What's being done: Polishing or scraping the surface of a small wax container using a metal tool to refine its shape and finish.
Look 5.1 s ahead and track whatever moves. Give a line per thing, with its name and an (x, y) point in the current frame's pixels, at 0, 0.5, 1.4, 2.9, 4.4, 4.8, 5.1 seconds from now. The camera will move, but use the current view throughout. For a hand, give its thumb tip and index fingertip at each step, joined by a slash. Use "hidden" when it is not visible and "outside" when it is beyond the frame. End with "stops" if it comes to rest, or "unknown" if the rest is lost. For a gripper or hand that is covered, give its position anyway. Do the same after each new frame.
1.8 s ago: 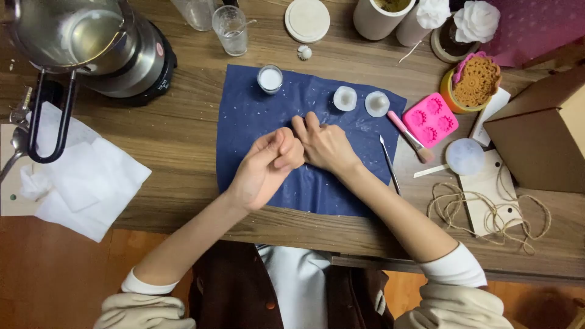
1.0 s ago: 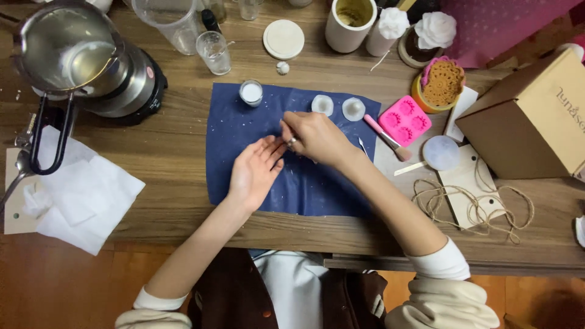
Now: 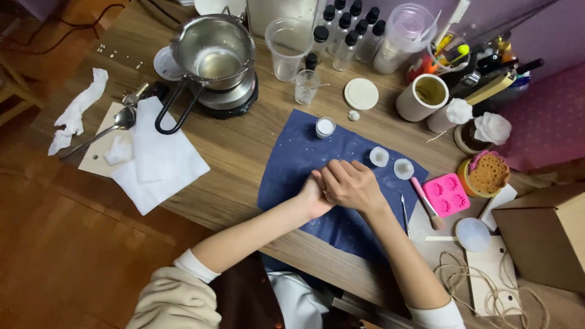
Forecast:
handful of white wax shavings: hidden (318, 171) (220, 53) (210, 68) stops
left hand: (332, 162)/(339, 172) (323, 146)/(328, 162) outside/(211, 2) (337, 209)/(343, 162) (319, 203)/(328, 184) (322, 198)/(327, 182) (327, 195)/(326, 192)
right hand: (330, 176)/(332, 180) (348, 183)/(357, 191) (329, 176)/(339, 178) (338, 219)/(361, 180) (331, 209)/(342, 188) (340, 210)/(347, 192) (337, 199)/(340, 194)

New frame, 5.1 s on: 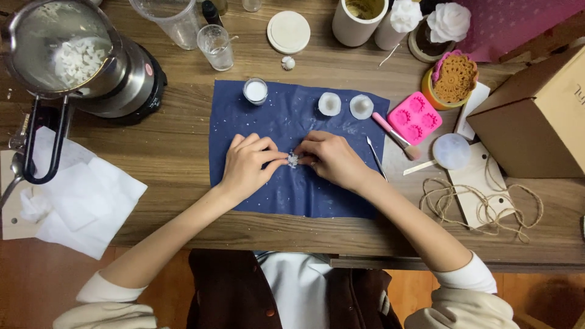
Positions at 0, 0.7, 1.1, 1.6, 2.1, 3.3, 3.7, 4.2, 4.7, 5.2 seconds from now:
small pinch of white wax crumbs: (292, 160) (295, 157) (296, 147) (298, 132) (285, 146) (288, 152) (263, 167) hidden hidden hidden
left hand: (285, 161)/(283, 158) (293, 159)/(293, 154) (290, 151)/(286, 156) (296, 133)/(300, 140) (291, 129)/(292, 140) (296, 135)/(305, 138) (283, 144)/(276, 163) (59, 2)/(61, 35) unknown
right hand: (298, 161)/(299, 155) (304, 162)/(302, 158) (308, 153)/(304, 157) (317, 135)/(306, 138) (302, 139)/(293, 144) (302, 155)/(303, 150) (303, 172)/(291, 172) (316, 184)/(303, 179) (319, 190)/(319, 190) (377, 195)/(378, 202)

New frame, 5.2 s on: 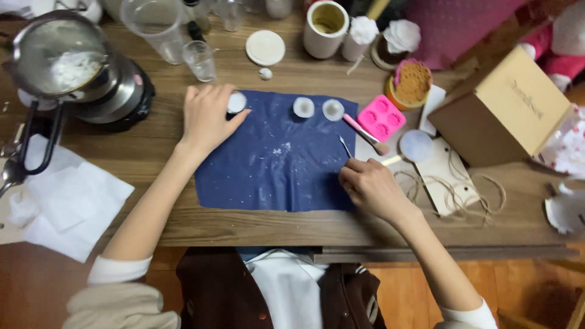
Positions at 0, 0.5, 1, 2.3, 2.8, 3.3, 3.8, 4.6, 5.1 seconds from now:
small clear cup of white wax: (236, 102) (257, 156) (256, 158) stops
left hand: (247, 113)/(236, 94) (272, 167)/(264, 150) (269, 174)/(261, 139) (265, 139)/(271, 130) (242, 120)/(257, 120) (246, 120)/(252, 118) (246, 123)/(256, 121) (256, 123)/(267, 124) (253, 127)/(250, 148)
right hand: (347, 180)/(348, 185) (339, 186)/(342, 184) (293, 152)/(293, 144) (286, 146)/(293, 141) (284, 137)/(290, 139) (283, 153)/(286, 145) (284, 145)/(287, 146) (293, 136)/(299, 139) (295, 138)/(296, 140)

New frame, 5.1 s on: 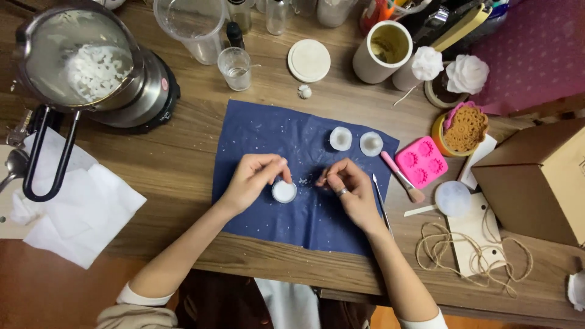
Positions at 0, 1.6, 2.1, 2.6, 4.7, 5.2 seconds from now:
left hand: (286, 162)/(279, 184) (60, 91)/(65, 109) (79, 49)/(104, 28) (290, 138)/(279, 144) (241, 154)/(247, 172) (242, 151)/(249, 169)
right hand: (326, 175)/(327, 177) (325, 198)/(316, 191) (337, 182)/(335, 178) (339, 196)/(345, 197) unknown

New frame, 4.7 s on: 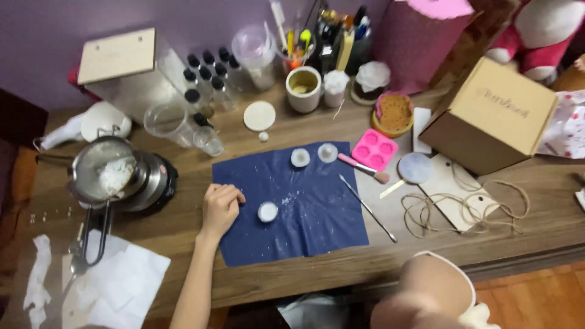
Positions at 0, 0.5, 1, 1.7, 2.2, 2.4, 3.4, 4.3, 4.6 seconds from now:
small clear cup of white wax: (268, 212) (268, 212) (268, 212) (268, 212) (268, 212) (268, 212) (268, 212) (248, 161) (247, 164)
long metal sculpting tool: (367, 208) (367, 208) (367, 208) (367, 208) (367, 208) (367, 208) (352, 188) (372, 132) (349, 150)
left hand: (232, 194)/(240, 205) (233, 192)/(242, 203) (235, 197)/(243, 206) (234, 195)/(252, 189) (235, 193)/(251, 191) (235, 193)/(251, 191) (279, 227)/(275, 196) (259, 156)/(248, 147) (271, 152)/(249, 152)

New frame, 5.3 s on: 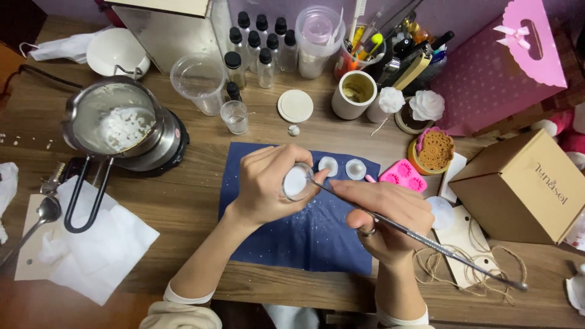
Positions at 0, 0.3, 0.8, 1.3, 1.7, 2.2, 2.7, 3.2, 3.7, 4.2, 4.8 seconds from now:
small clear cup of white wax: (296, 182) (296, 184) (300, 192) (306, 199) (308, 202) (311, 202) (311, 202) (311, 200) (300, 193) (302, 202) (305, 215)
long metal sculpting tool: (416, 236) (418, 241) (404, 239) (425, 232) (427, 238) (437, 238) (440, 239) (425, 235) (434, 239) (444, 250) (443, 259)
left hand: (325, 171)/(309, 169) (325, 172)/(309, 172) (331, 179)/(315, 180) (334, 186)/(325, 186) (339, 186)/(325, 189) (339, 191)/(332, 191) (339, 189)/(332, 191) (338, 188)/(331, 186) (336, 170)/(317, 178) (339, 177)/(314, 185) (338, 189)/(318, 197)
right hand: (346, 226)/(334, 193) (346, 227)/(335, 193) (343, 231)/(329, 195) (359, 225)/(332, 195) (367, 230)/(339, 202) (366, 225)/(339, 204) (367, 227)/(338, 205) (363, 220)/(336, 199) (359, 241)/(335, 205) (357, 246)/(330, 213) (367, 252)/(331, 227)

